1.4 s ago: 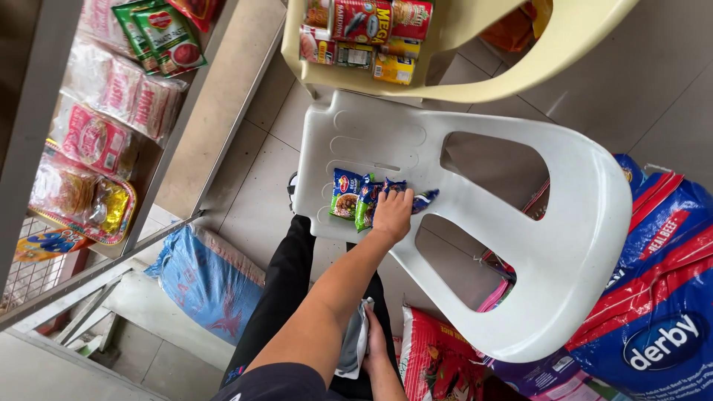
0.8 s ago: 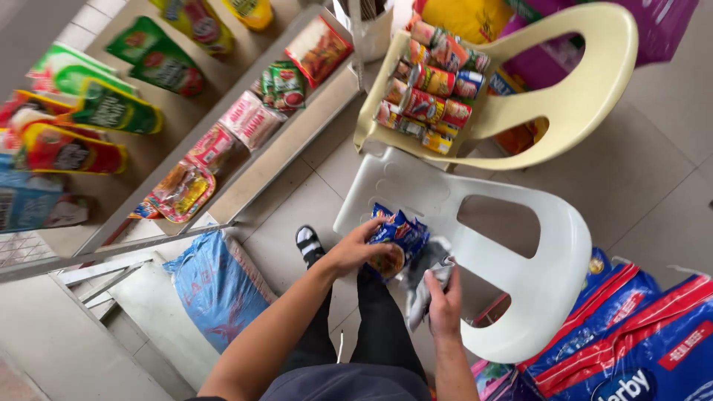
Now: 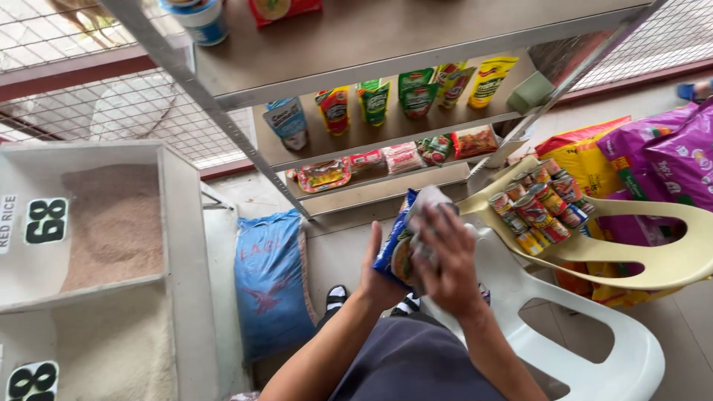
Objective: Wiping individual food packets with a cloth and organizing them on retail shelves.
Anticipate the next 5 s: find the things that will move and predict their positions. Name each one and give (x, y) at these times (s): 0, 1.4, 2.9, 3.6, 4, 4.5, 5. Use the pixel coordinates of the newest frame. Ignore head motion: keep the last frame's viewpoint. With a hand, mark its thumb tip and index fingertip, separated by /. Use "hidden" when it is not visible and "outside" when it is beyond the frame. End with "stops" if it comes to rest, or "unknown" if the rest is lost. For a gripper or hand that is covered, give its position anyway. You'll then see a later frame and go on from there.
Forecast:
gray and white cloth: (429, 223) (342, 236) (510, 194) (413, 219) (372, 205) (412, 209) (351, 231)
blue beef noodle packet: (398, 245) (334, 245) (454, 226) (445, 179) (411, 173) (369, 214) (372, 204)
left hand: (369, 225)/(427, 225) (339, 217)/(376, 227) (433, 182)/(490, 186) (393, 161)/(449, 179) (359, 163)/(408, 176) (340, 171)/(393, 192) (344, 169)/(388, 196)
right hand: (412, 261)/(410, 227) (320, 282)/(310, 248) (484, 231)/(484, 197) (392, 263)/(396, 218) (346, 243)/(357, 201) (395, 214)/(423, 188) (343, 265)/(345, 235)

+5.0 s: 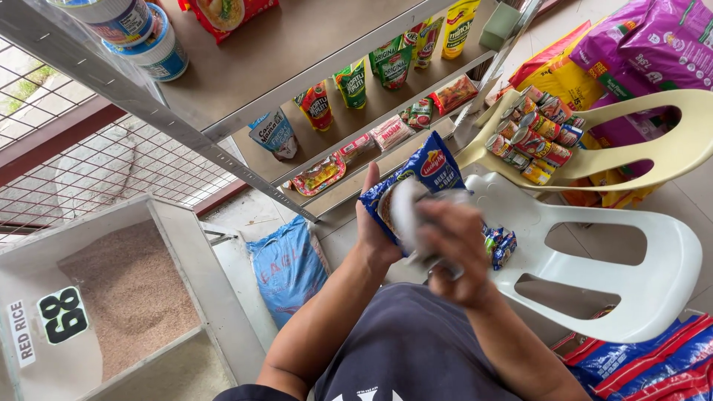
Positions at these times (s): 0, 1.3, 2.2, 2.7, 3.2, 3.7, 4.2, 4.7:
gray and white cloth: (421, 223) (550, 140) (551, 183) (498, 165) (514, 148) (514, 143) (524, 172) (509, 167)
blue beef noodle packet: (414, 189) (535, 160) (464, 156) (469, 148) (465, 167) (472, 155) (533, 121) (507, 115)
left hand: (371, 164)/(430, 176) (504, 154)/(517, 136) (459, 174)/(456, 158) (460, 161)/(481, 157) (430, 135)/(484, 127) (463, 129)/(514, 127) (482, 127)/(540, 136) (462, 130)/(517, 132)
right hand: (426, 260)/(417, 230) (563, 151)/(537, 135) (584, 146)/(537, 139) (485, 204)/(490, 166) (507, 172)/(511, 135) (515, 178)/(504, 144) (537, 206)/(516, 177) (510, 218)/(489, 190)

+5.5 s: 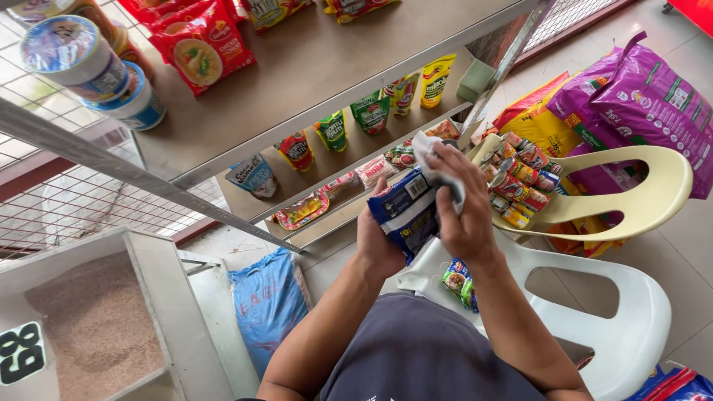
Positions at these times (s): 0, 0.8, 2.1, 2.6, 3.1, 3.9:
gray and white cloth: (439, 169) (329, 270) (438, 225) (522, 182) (524, 197) (539, 226)
blue beef noodle packet: (408, 212) (348, 223) (457, 181) (480, 197) (541, 146) (526, 172)
left hand: (379, 179)/(425, 178) (323, 211)/(366, 219) (411, 189)/(452, 201) (455, 169)/(506, 175) (477, 159)/(528, 165) (513, 191)/(470, 144)
right hand: (434, 192)/(425, 163) (330, 308)/(319, 275) (431, 276)/(410, 239) (508, 228)/(487, 193) (534, 247)/(509, 205) (573, 171)/(534, 162)

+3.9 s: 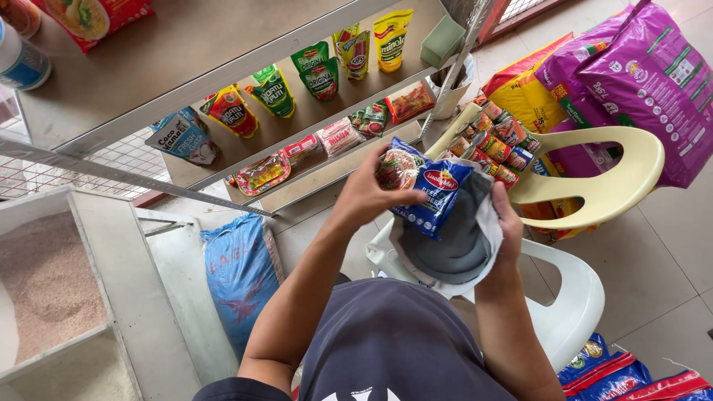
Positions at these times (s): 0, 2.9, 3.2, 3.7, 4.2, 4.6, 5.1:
gray and white cloth: (455, 239) hidden hidden hidden hidden (349, 315) (375, 323)
blue beef noodle packet: (421, 186) outside outside outside hidden hidden hidden
left hand: (424, 201)/(393, 141) outside outside outside (448, 214)/(449, 203) (430, 265)/(424, 252) (421, 267)/(419, 260)

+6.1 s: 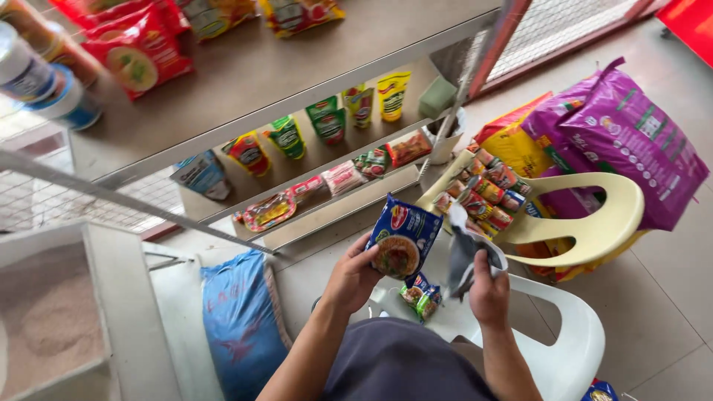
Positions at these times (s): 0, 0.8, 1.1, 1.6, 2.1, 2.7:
gray and white cloth: (468, 256) (287, 278) (270, 282) (243, 292) (252, 275) (309, 244)
blue beef noodle packet: (402, 241) (268, 243) (261, 249) (231, 251) (220, 239) (259, 273)
left hand: (377, 246)/(388, 229) (284, 237)/(332, 247) (277, 234)/(321, 243) (268, 231)/(302, 245) (262, 227)/(302, 242) (306, 222)/(348, 228)
right hand: (479, 255)/(467, 245) (276, 323)/(275, 285) (246, 326)/(251, 285) (218, 330)/(235, 276) (231, 312)/(246, 265) (296, 275)/(316, 227)

